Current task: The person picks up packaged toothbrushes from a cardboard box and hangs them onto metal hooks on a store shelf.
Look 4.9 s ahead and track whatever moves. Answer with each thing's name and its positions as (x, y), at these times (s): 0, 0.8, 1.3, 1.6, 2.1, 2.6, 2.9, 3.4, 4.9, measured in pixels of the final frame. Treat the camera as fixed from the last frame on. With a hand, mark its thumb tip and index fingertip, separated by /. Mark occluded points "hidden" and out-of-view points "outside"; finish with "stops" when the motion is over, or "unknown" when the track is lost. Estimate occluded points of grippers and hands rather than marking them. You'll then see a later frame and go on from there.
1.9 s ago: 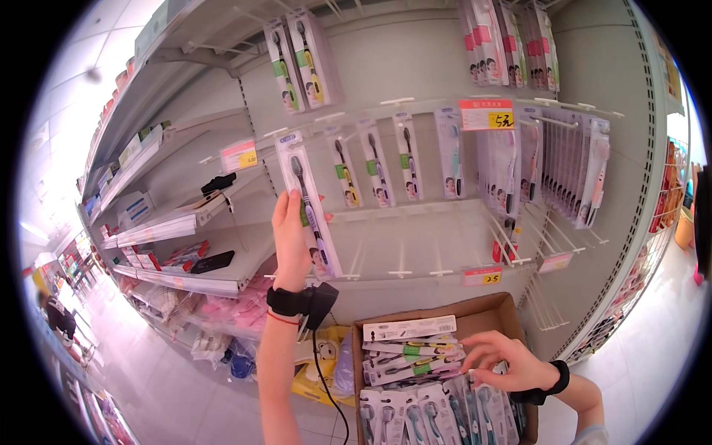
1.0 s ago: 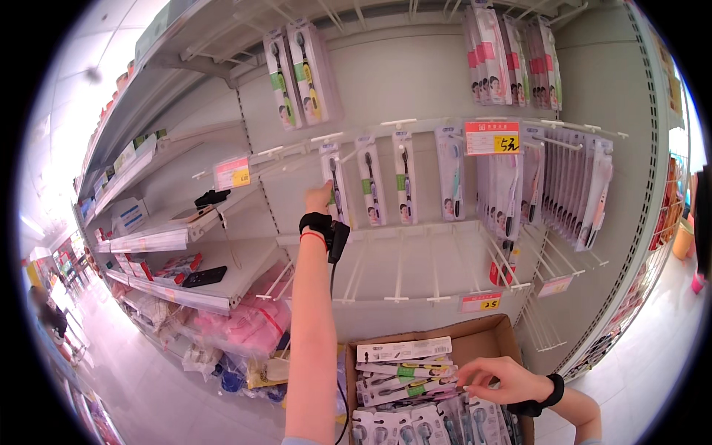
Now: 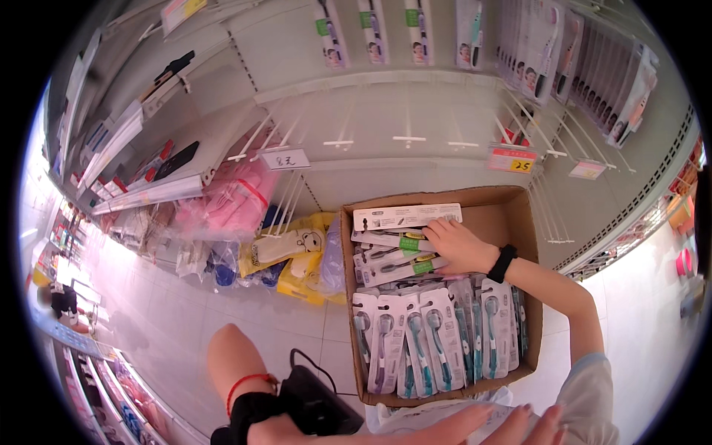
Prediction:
yellow toothbrush pack: (400, 241) (403, 241) (385, 224) (408, 157) (477, 5) outside stops
yellow toothbrush pack: hidden hidden (374, 247) (376, 250) (364, 275) (363, 275) (354, 278) (336, 241) (370, 13)
yellow toothbrush pack: hidden hidden hidden (336, 230) (358, 261) (358, 262) (346, 263) (342, 264) (349, 267)
left hand: outside/(539, 424) (334, 392)/(359, 374) (418, 277)/(408, 235) (376, 239)/(384, 223) (356, 253)/(362, 257) (356, 255)/(362, 257) (350, 261)/(357, 261) (345, 249)/(362, 237) (345, 267)/(365, 260)
right hand: (440, 268)/(432, 236) (444, 270)/(440, 244) (429, 296)/(425, 237) (440, 241)/(454, 172) (484, 93)/(506, 20) (447, 85)/(466, 43) (425, 179)/(425, 134) (406, 281)/(384, 239) (406, 161)/(402, 126)

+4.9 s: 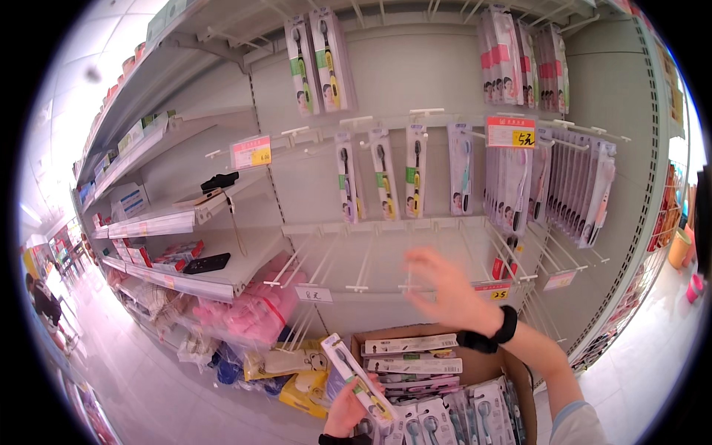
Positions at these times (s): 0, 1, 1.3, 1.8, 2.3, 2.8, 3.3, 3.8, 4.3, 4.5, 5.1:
yellow toothbrush pack: (359, 380) (451, 207) (443, 195) (422, 174) stops
purple toothbrush pack: hidden hidden hidden hidden hidden hidden hidden hidden (411, 360) (420, 369) (442, 349)
left hand: (355, 381)/(373, 376) (396, 397)/(394, 389) (393, 400)/(391, 393) (389, 398)/(388, 386) (387, 397)/(386, 385) (387, 397)/(386, 387) (387, 397)/(386, 388) (387, 397)/(386, 388) (398, 379)/(393, 366) (393, 369)/(395, 365) (374, 357)/(369, 342)
right hand: (409, 301)/(406, 275) (465, 273)/(475, 214) (448, 251)/(460, 204) (449, 301)/(450, 272) (443, 377)/(436, 346) (432, 378)/(431, 344) (430, 374)/(427, 345) (433, 365)/(423, 347) (427, 383)/(410, 358) (419, 393)/(405, 365) (433, 369)/(429, 333)

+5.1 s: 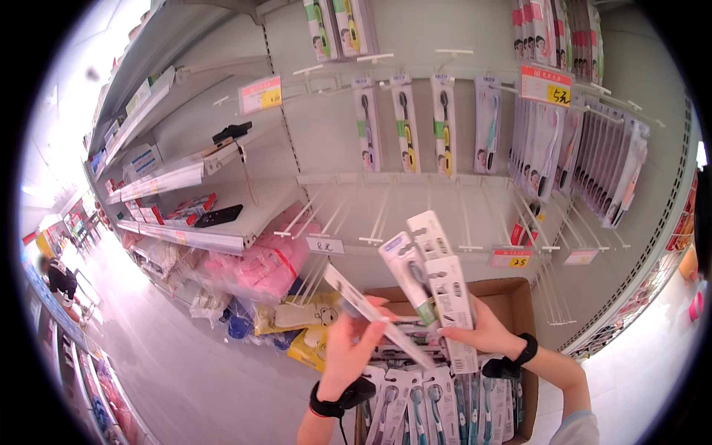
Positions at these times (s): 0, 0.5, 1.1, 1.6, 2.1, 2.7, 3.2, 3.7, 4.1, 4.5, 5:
pink toothbrush pack: (378, 316) (329, 147) (347, 134) (371, 125) stops
yellow toothbrush pack: (419, 291) (470, 290) (490, 295) (488, 280) (469, 283) (387, 158) (399, 137) (408, 126) stops
yellow toothbrush pack: (436, 261) (495, 254) (515, 259) (513, 248) (494, 243) (526, 250) (530, 254) (542, 257) (550, 264) (539, 269) (516, 276)
purple toothbrush pack: (454, 315) (503, 320) (521, 325) (516, 317) (497, 316) (521, 315) (527, 318) (537, 322) (545, 329) (540, 333) (531, 323)
left hand: (383, 318)/(379, 302) (345, 130)/(316, 143) (364, 129)/(330, 128) (404, 196)/(400, 182) (462, 302)/(463, 300) (370, 152)/(390, 157) (388, 126)/(388, 144) (400, 133)/(394, 120) (424, 131)/(411, 115) (526, 334)/(539, 290) (527, 315)/(528, 277)
right hand: (443, 335)/(442, 296) (486, 345)/(489, 299) (504, 352)/(503, 307) (500, 342)/(502, 298) (485, 339)/(478, 308) (508, 333)/(498, 307) (513, 338)/(506, 313) (523, 346)/(515, 321) (529, 353)/(521, 329) (529, 360)/(502, 345) (528, 346)/(488, 344)

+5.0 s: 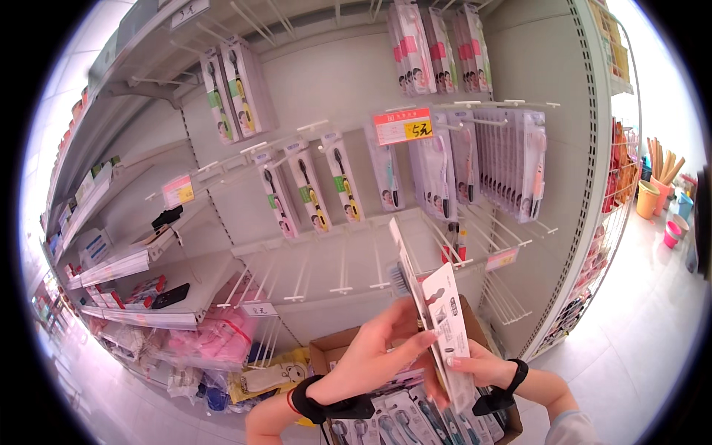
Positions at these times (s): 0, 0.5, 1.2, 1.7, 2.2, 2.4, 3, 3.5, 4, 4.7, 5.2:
yellow toothbrush pack: (415, 300) (342, 209) (341, 182) stops
purple toothbrush pack: (451, 336) (455, 317) (470, 317) (433, 341) (347, 325) (276, 275) (260, 234) (270, 205) (275, 200) stops
left hand: (429, 332)/(428, 298) (351, 205)/(328, 205) (353, 180)/(328, 181) (411, 348)/(418, 335) (339, 337)/(349, 332) (253, 274)/(265, 268) (240, 230)/(251, 225) (264, 196)/(267, 201) (258, 249)/(241, 229) (330, 396)/(327, 390) (325, 395)/(321, 380)
right hand: (452, 357)/(415, 363) (470, 333)/(441, 328) (487, 340)/(462, 331) (443, 378)/(436, 328) (394, 392)/(389, 335) (399, 401)/(383, 348) (410, 400)/(388, 357) (421, 399)/(398, 370) (420, 382)/(412, 368) (402, 389)/(401, 374) (403, 370)/(401, 354)

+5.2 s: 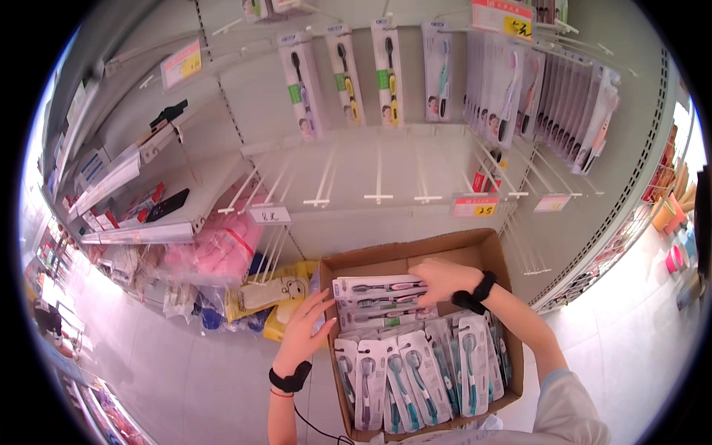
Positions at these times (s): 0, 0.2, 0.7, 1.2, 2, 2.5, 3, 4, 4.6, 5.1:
pink toothbrush pack: (383, 286) (394, 256) (364, 268) (392, 223) (414, 80) (379, 64) stops
pink toothbrush pack: (380, 298) (390, 283) (353, 288) (325, 292) (345, 315) (333, 311) (314, 291) (345, 74) (309, 58) (309, 58)
pink toothbrush pack: hidden hidden (345, 307) (318, 310) (328, 322) (325, 320) (326, 319) (332, 317) (312, 313) (316, 302)
toothbrush pack: hidden hidden hidden hidden hidden hidden hidden (320, 317) (312, 300) (333, 316)
left hand: (333, 324)/(331, 305) (341, 326)/(338, 297) (394, 309)/(393, 276) (356, 317)/(355, 283) (346, 332)/(359, 310) (344, 325)/(353, 306) (335, 318)/(344, 304) (335, 318)/(347, 309) (329, 312)/(339, 303) (338, 315)/(342, 304)
right hand: (422, 304)/(421, 285) (435, 298)/(418, 276) (398, 319)/(388, 294) (441, 277)/(432, 232) (421, 127)/(434, 83) (373, 324)/(360, 272) (378, 308)/(353, 274) (385, 155)/(395, 105) (353, 347)/(344, 316) (358, 309)/(347, 286)

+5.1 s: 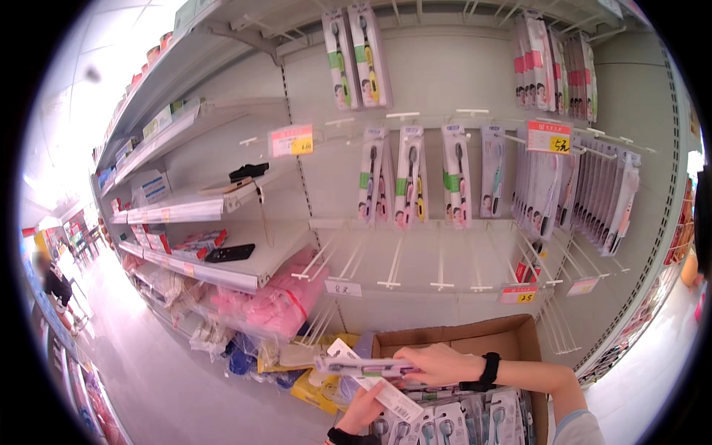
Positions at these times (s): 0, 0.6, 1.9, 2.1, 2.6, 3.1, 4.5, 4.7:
pink toothbrush pack: (367, 367) (393, 194) (388, 197) (387, 195) (384, 195) (391, 195) (360, 181) (360, 181)
toothbrush pack: (376, 383) (378, 380) (379, 381) (378, 381) (378, 382) (377, 382) (407, 336) (422, 327)
left hand: (381, 382)/(387, 374) (384, 383)/(392, 377) (385, 385)/(393, 379) (384, 385)/(393, 380) (383, 385)/(392, 381) (383, 386)/(391, 381) (426, 382)/(414, 358) (442, 374)/(426, 346)
right hand: (405, 377)/(398, 357) (422, 248)/(418, 208) (413, 251)/(412, 212) (414, 250)/(412, 212) (409, 248)/(408, 210) (405, 251)/(408, 208) (436, 391)/(422, 365) (440, 385)/(433, 361)

